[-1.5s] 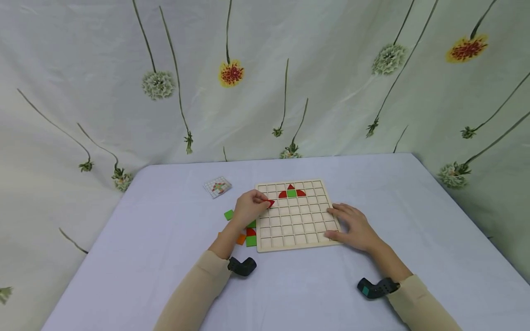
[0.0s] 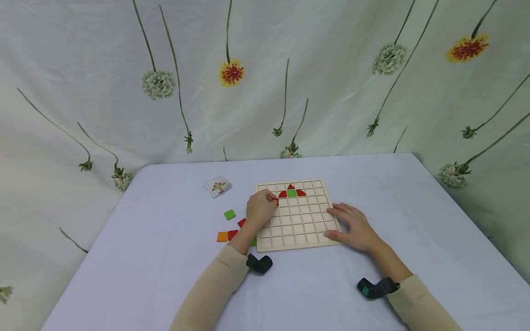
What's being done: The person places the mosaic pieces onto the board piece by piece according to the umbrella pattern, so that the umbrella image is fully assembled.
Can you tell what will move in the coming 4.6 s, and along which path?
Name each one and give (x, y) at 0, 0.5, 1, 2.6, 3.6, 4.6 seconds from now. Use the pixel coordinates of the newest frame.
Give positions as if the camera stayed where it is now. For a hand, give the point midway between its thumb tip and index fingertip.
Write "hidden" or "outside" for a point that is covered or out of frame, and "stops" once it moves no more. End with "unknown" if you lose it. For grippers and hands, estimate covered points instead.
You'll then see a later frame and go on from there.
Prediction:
green square tile: (230, 215) (230, 215) (230, 215) hidden (230, 214) (269, 203)
left hand: (266, 200) (265, 201) (266, 202) (233, 205) (222, 214) (261, 204)

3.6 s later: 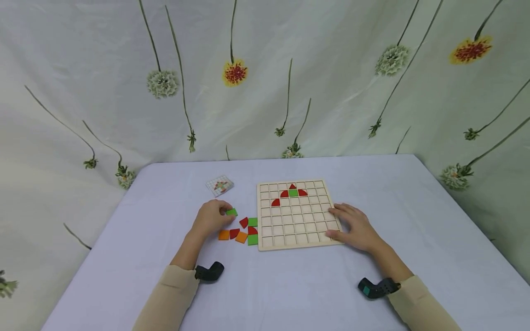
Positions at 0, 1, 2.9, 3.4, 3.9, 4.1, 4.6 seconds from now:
green square tile: (232, 213) (271, 203) (287, 202) stops
left hand: (224, 213) (262, 203) (277, 203) (270, 204) (252, 209) (244, 213) (225, 220)

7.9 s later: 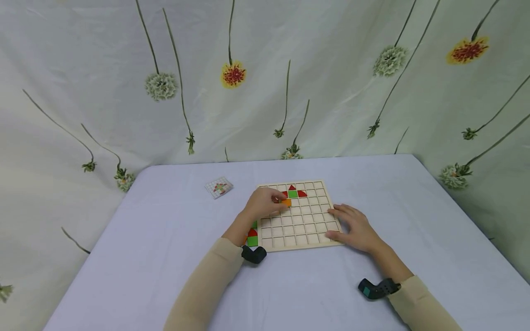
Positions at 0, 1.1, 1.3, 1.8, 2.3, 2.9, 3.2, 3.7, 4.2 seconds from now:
left hand: (277, 203) (286, 202) (286, 202) (285, 203) (278, 203) (257, 209) (249, 215) (246, 222) (245, 223)

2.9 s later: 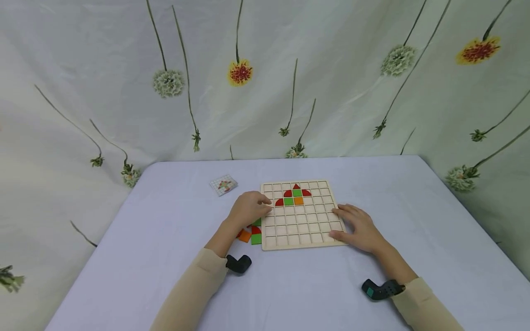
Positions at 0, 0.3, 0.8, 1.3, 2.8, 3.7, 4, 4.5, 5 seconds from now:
green square tile: (258, 223) (258, 223) (258, 223) (256, 220) (277, 202) (300, 200) (306, 199) stops
left hand: (261, 207) (253, 213) (249, 220) (249, 221) (268, 201) (290, 197) (295, 195) stops

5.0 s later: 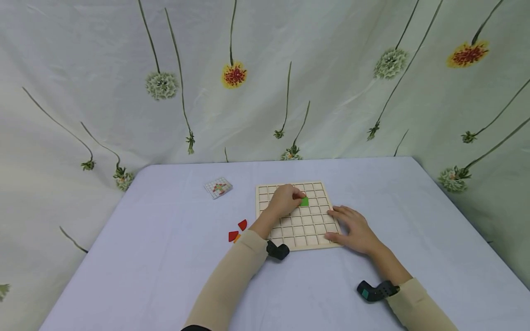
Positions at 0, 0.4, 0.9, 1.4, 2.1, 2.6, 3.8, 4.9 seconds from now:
red quarter-circle tile: (243, 224) (243, 224) (243, 224) (243, 224) (243, 224) (243, 224) (257, 214) (296, 203)
left hand: (293, 199) (293, 201) (279, 201) (258, 205) (236, 222) (237, 224) (249, 210) (286, 201)

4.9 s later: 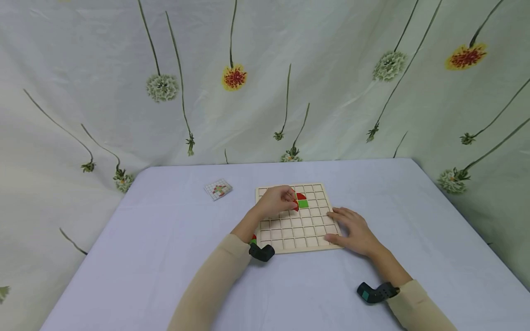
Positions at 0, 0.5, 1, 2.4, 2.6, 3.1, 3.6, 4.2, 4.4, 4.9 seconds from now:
red quarter-circle tile: (296, 205) (309, 205) (314, 204) stops
left hand: (286, 203) (297, 201) (302, 200) (285, 199) (275, 202) (255, 214) (241, 237) (240, 247) (240, 247) (241, 243)

